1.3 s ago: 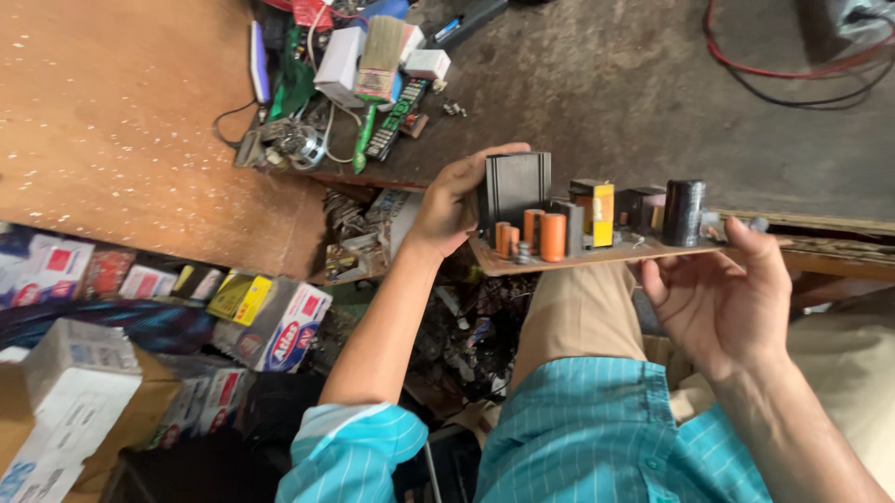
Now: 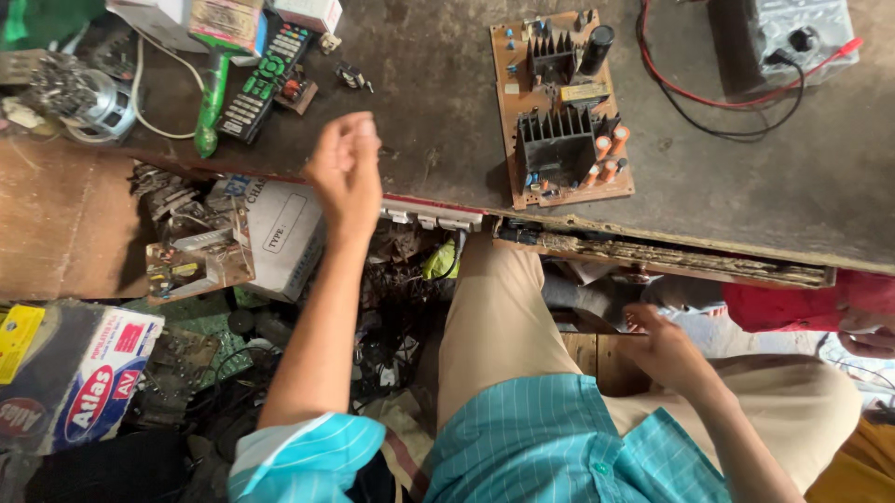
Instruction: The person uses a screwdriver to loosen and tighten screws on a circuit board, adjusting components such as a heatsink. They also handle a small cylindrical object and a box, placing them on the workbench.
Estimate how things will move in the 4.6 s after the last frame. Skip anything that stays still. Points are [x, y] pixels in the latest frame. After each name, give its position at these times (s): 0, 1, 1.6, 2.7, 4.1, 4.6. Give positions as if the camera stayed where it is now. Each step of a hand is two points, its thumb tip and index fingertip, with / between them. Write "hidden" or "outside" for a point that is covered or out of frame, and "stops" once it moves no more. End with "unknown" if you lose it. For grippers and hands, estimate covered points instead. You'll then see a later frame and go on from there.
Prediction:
left hand: [370, 124]/[370, 113] [399, 144]/[380, 165] [403, 139]/[382, 159] [395, 139]/[382, 163] [501, 398]/[497, 407] [443, 444]/[447, 448]
right hand: [619, 342]/[628, 308] [602, 364]/[606, 364] [595, 369]/[595, 331] [631, 445]/[611, 352] [599, 358]/[591, 332] [612, 343]/[614, 328]

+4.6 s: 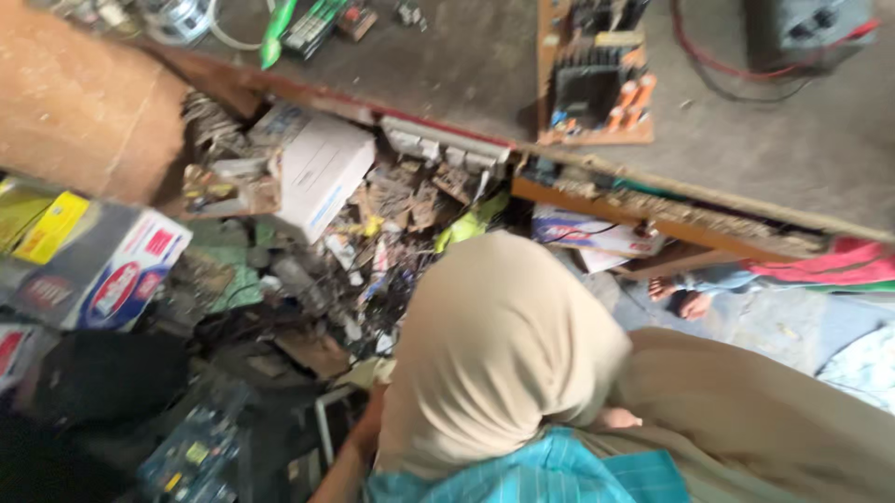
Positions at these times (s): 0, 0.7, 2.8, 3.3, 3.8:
left hand: [425, 391]/[428, 397] [523, 42]/[517, 4] [288, 97]/[277, 103] [287, 87]/[277, 93] [274, 95]/[253, 84]
right hand: [600, 314]/[604, 300] [801, 229]/[813, 246] unknown

